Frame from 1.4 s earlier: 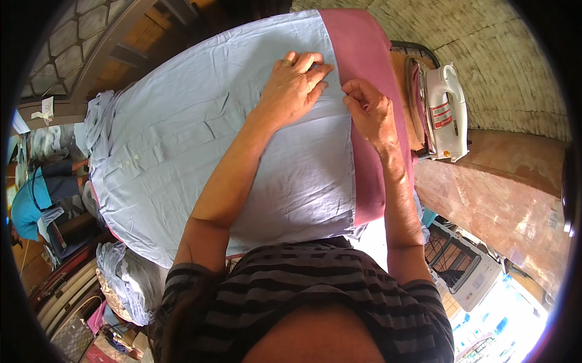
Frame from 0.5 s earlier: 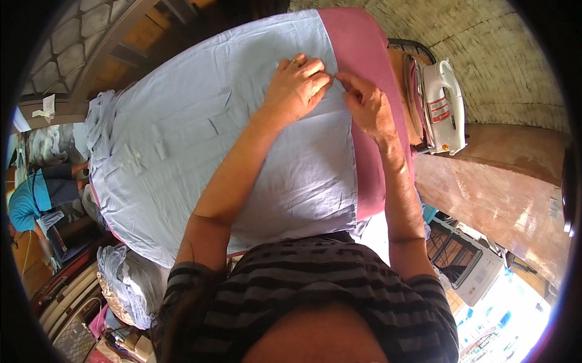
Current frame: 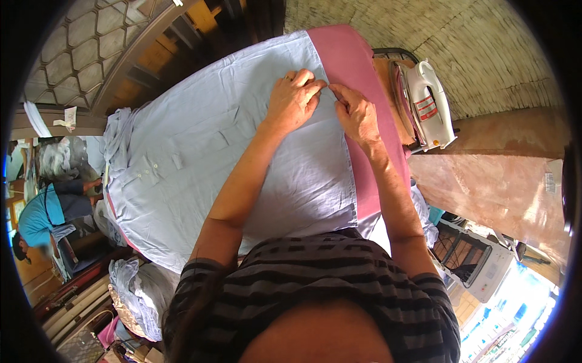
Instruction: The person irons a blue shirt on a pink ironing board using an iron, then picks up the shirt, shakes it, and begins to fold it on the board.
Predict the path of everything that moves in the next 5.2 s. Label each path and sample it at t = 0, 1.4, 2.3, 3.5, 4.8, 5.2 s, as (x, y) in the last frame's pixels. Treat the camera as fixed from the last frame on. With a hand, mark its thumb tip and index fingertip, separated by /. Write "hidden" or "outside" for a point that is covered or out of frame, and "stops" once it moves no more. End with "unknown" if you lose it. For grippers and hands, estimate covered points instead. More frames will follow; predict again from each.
white clothes iron: (427, 106) (427, 106) (427, 106) (427, 106) (402, 116) (356, 114)
left hand: (316, 94)/(323, 86) (300, 97)/(297, 80) (312, 113)/(318, 111) (310, 109)/(305, 90) (310, 107)/(307, 88) (310, 109)/(300, 86)
right hand: (341, 103)/(332, 89) (326, 76)/(331, 76) (326, 74)/(331, 72) (333, 100)/(324, 76) (410, 99)/(414, 96) (357, 96)/(369, 89)

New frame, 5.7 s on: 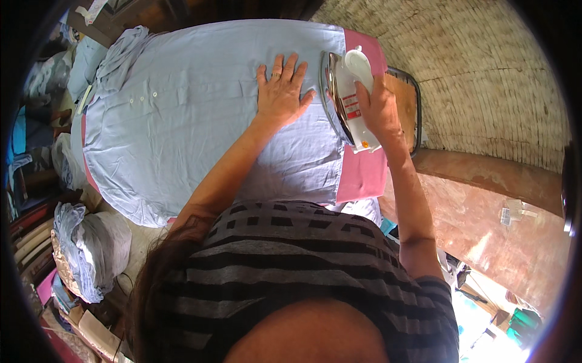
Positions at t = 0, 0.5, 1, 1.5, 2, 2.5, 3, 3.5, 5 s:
white clothes iron: (351, 100) (348, 90) (351, 84) (347, 82) (347, 81) (351, 89) (336, 72) (327, 64) (321, 63)
light blue shirt: (216, 116) (216, 116) (216, 116) (215, 111) (213, 115) (213, 116) (206, 122) (208, 123) (216, 133)
left hand: (311, 93)/(305, 65) (296, 78)/(300, 59) (297, 80)/(298, 61) (295, 74)/(293, 63) (291, 64)/(285, 63) (286, 63)/(284, 62) (279, 57)/(282, 53) (277, 56)/(278, 48) (97, 98)/(99, 103)
right hand: (357, 84)/(368, 82) (352, 70)/(366, 70) (355, 63)/(367, 61) (353, 62)/(366, 59) (353, 62)/(366, 64) (361, 83)/(370, 77) (356, 64)/(353, 52) (346, 61)/(347, 47) (338, 56)/(339, 43)

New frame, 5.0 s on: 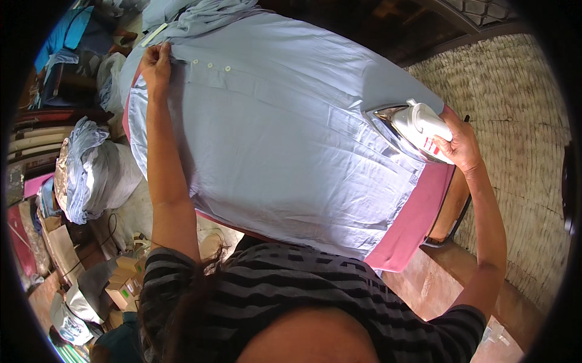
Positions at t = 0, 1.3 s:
white clothes iron: (414, 132) (362, 97)
right hand: (431, 133)/(438, 120) (369, 97)/(382, 83)

